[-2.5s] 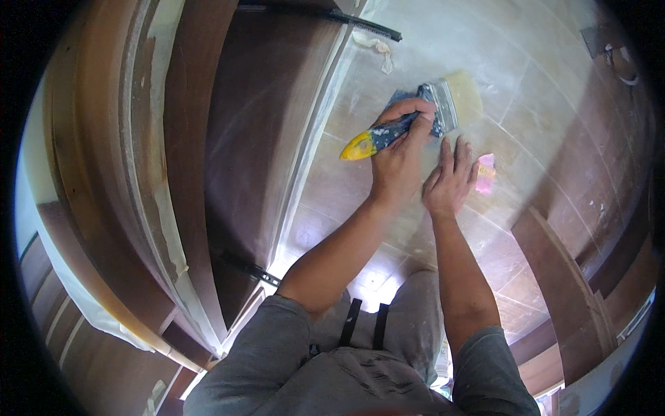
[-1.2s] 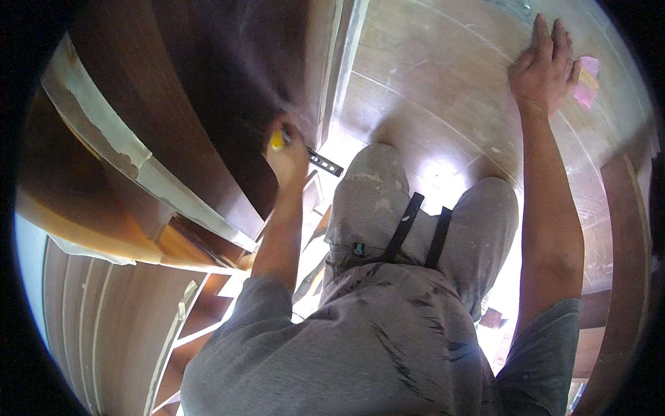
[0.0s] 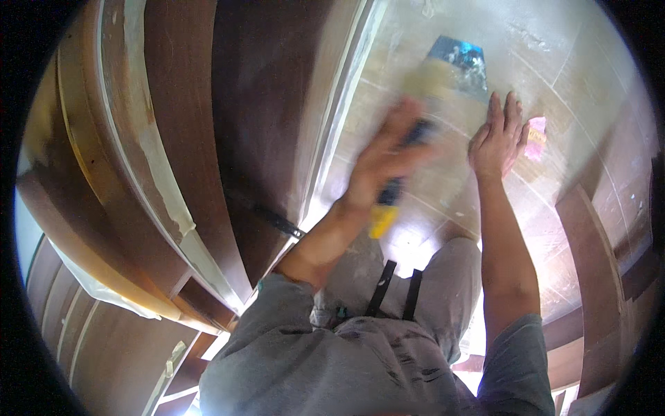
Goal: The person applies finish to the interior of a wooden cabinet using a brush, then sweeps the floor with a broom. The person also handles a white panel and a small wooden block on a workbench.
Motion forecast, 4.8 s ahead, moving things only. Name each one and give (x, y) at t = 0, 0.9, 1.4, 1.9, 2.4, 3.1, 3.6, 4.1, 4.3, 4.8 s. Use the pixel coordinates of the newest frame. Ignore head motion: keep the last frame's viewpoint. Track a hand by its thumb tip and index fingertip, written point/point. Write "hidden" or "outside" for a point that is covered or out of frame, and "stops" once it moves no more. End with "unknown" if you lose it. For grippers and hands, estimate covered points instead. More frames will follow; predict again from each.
paintbrush with blue and yellow handle: (414, 140) (419, 125) (430, 139) stops
left hand: (331, 130)/(337, 123) (425, 200)/(440, 157) (212, 281)/(183, 276) (203, 264)/(178, 255) (215, 269)/(179, 252) (235, 252)/(205, 221) (234, 256)/(205, 227) (232, 257)/(202, 228) (249, 251)/(218, 222) outside/(318, 391)

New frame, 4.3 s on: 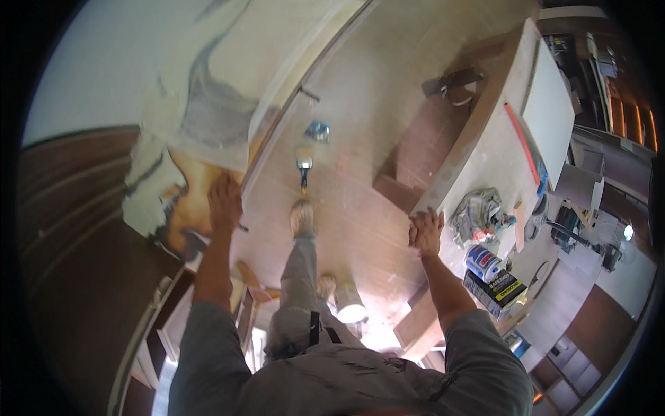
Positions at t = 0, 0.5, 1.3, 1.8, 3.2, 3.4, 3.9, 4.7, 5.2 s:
left hand: (239, 195)/(230, 177) (299, 251)/(281, 254) (287, 93)/(286, 90) outside outside outside outside outside unknown
right hand: (411, 227)/(412, 219) (384, 249)/(382, 246) (516, 80)/(512, 75) (511, 89)/(508, 85) (531, 16)/(528, 19) (538, 15)/(534, 19) (566, 12)/(563, 13) (559, 9)/(557, 9) unknown

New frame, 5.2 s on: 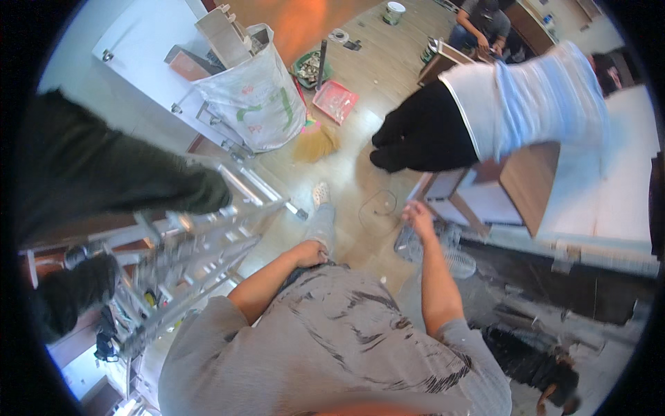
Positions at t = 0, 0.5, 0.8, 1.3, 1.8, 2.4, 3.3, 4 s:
straw broom with red handle: (309, 121) (309, 121) (309, 121) (311, 121) (321, 127) (318, 231) (250, 329) (213, 349)
left hand: (324, 260)/(327, 253) (331, 234)/(326, 227) (341, 217)/(332, 216) (347, 217)/(339, 218) (328, 193)/(317, 200) (310, 267)/(298, 254) outside (265, 408)/(264, 404)
right hand: (406, 210)/(404, 207) (360, 178)/(358, 178) (343, 155)/(345, 148) (328, 141)/(331, 142) (327, 137)/(329, 140) (327, 176)/(323, 181) (260, 310)/(259, 298) (214, 343)/(215, 340)

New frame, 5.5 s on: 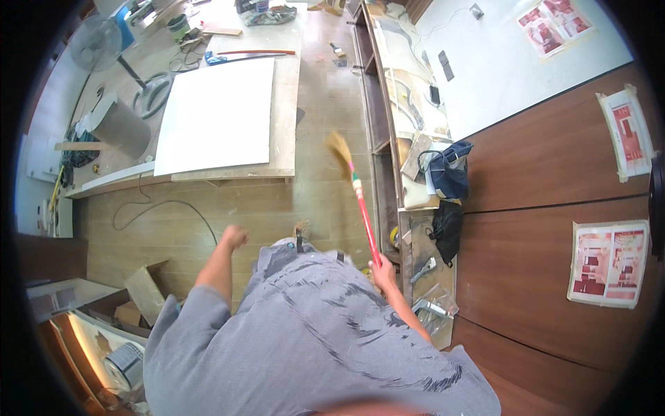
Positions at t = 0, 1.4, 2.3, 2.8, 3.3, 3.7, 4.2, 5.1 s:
straw broom with red handle: (359, 191) (356, 84) (355, 84) (379, 124) (381, 117) (362, 102) (346, 105) (347, 102)
left hand: (245, 237)/(243, 240) (292, 83)/(288, 80) (293, 86)/(289, 81) (293, 85)/(288, 80) (293, 84)/(288, 80) (292, 84)/(288, 80) stops
right hand: (370, 263)/(376, 255) (355, 115)/(363, 111) (355, 111)/(362, 111) (364, 141)/(371, 143) (366, 138)/(378, 135) (361, 126)/(371, 131) (348, 133)/(355, 135) (354, 147)/(360, 134)

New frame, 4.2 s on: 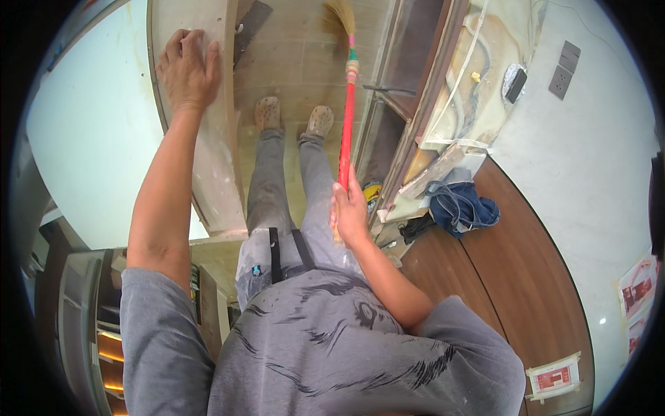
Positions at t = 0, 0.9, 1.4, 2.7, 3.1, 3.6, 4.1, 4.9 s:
straw broom with red handle: (352, 75) (357, 46) (325, 47) (323, 37) (324, 35) (327, 36) (322, 37) (313, 35)
left hand: (215, 42)/(201, 30) (205, 43)/(191, 29) (284, 125)/(282, 127) (221, 96)/(219, 98) (222, 97)/(221, 98) (223, 101)/(221, 101) (217, 98)/(216, 99) (269, 67)/(271, 74)
right hand: (335, 186)/(350, 165) (343, 167)/(361, 141) (341, 141)/(351, 124) (331, 135)/(335, 124) (334, 132)/(338, 120) (337, 134)/(339, 124) (333, 134)/(339, 125) (322, 132)/(327, 122)

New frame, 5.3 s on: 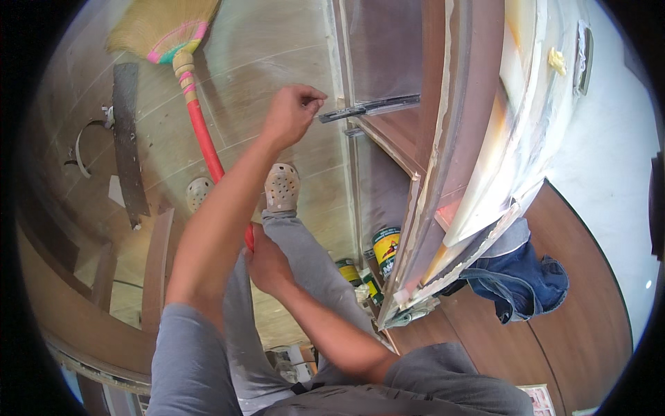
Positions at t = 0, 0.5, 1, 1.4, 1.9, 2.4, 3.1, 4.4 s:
straw broom with red handle: (188, 86) (184, 90) (185, 89) (187, 88) (190, 88) (192, 79) (415, 32) outside
left hand: (320, 103)/(322, 98) (343, 107)/(348, 104) (338, 106)/(346, 104) (331, 106)/(339, 102) (263, 109)/(258, 126) (231, 267)/(227, 256) (264, 340)/(252, 329) (258, 333)/(247, 325)
right hand: (248, 248)/(253, 226) (254, 267)/(250, 244) (254, 261)/(252, 235) (251, 256)/(253, 229) (256, 246)/(259, 227) (254, 236)/(262, 214) (341, 155)/(371, 132) (338, 97)/(382, 68)

